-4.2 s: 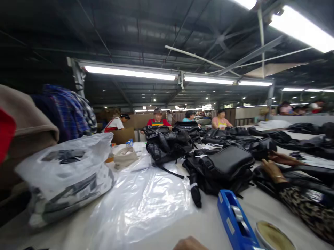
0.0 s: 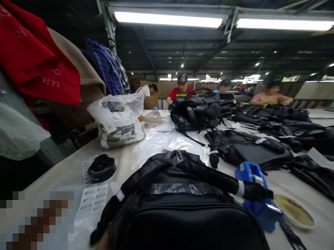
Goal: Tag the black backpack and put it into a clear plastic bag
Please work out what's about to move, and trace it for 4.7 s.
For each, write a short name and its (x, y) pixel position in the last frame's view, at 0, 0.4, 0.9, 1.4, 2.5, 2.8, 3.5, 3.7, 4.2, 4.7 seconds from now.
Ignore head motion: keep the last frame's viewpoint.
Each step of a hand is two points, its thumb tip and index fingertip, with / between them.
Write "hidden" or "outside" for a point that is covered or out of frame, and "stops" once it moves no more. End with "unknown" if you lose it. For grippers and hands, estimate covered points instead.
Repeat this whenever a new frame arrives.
black backpack: (180, 208) (184, 213) (179, 209) (181, 209) (179, 194) (177, 191) (177, 184) (177, 183) (177, 175) (172, 170)
right hand: (235, 244)/(221, 215) (255, 213)/(252, 195) (230, 184)/(230, 181) (216, 207)/(215, 193) unknown

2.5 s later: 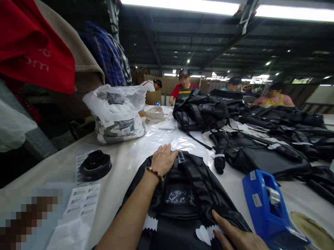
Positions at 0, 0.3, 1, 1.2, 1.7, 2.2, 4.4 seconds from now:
black backpack: (180, 205) (176, 198) (177, 187) (178, 186) (179, 176) (170, 167) (168, 160)
black and white hang tags: hidden hidden (176, 148) (176, 148) (176, 148) (176, 148) (169, 141)
left hand: (176, 156)/(171, 151) (178, 174)/(174, 162) (172, 172)/(173, 162) (172, 168)/(172, 166) (177, 159)/(172, 152) (176, 157)/(172, 152) (171, 142)/(170, 138)

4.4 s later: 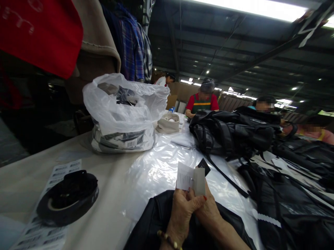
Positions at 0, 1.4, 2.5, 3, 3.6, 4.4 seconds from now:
black backpack: (188, 228) (188, 228) (188, 228) (188, 228) (188, 228) outside
black and white hang tags: (192, 178) (190, 179) (197, 183) (200, 187) (215, 208) outside
left hand: (206, 197)/(198, 178) (180, 177)/(184, 184) (193, 183)/(195, 177) (197, 184)/(196, 180) (209, 214)/(209, 208) (186, 220)/(195, 209)
right hand: (191, 189)/(189, 172) (200, 188)/(201, 172) (211, 183)/(214, 164) (210, 183)/(199, 177) (222, 214)/(223, 218) outside

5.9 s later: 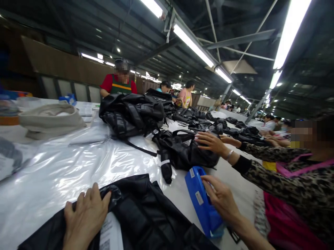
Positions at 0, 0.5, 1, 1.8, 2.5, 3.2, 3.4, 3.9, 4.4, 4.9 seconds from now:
black backpack: hidden (122, 219) (89, 224) (77, 218) (79, 213) (86, 205) (89, 202) (95, 205) (91, 207) (82, 207)
clear plastic bag: (78, 170) (78, 170) (78, 170) (78, 170) (78, 176) (70, 177) (71, 174) (69, 173) (68, 171) (61, 169)
right hand: (203, 181)/(198, 179) (219, 185)/(216, 184) (116, 168)/(115, 165) (108, 174)/(105, 171) (105, 167)/(116, 167) (106, 166)/(114, 166) (109, 163)/(117, 163) (114, 167)/(121, 169) (108, 175)/(111, 179) (115, 180)/(115, 188)

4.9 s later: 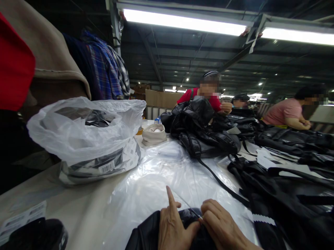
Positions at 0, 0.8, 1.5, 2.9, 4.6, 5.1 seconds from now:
black backpack: (180, 233) (192, 231) stops
clear plastic bag: (172, 184) (177, 185) (178, 187) (186, 183) stops
left hand: (190, 220)/(165, 189) (145, 197)/(129, 199) (140, 201)/(143, 208) (131, 198)/(133, 208) (136, 201)/(138, 210) (136, 201)/(136, 205)
right hand: (205, 217)/(206, 229) (210, 220)/(209, 226) (219, 221)/(215, 229) (237, 216)/(236, 218) unknown

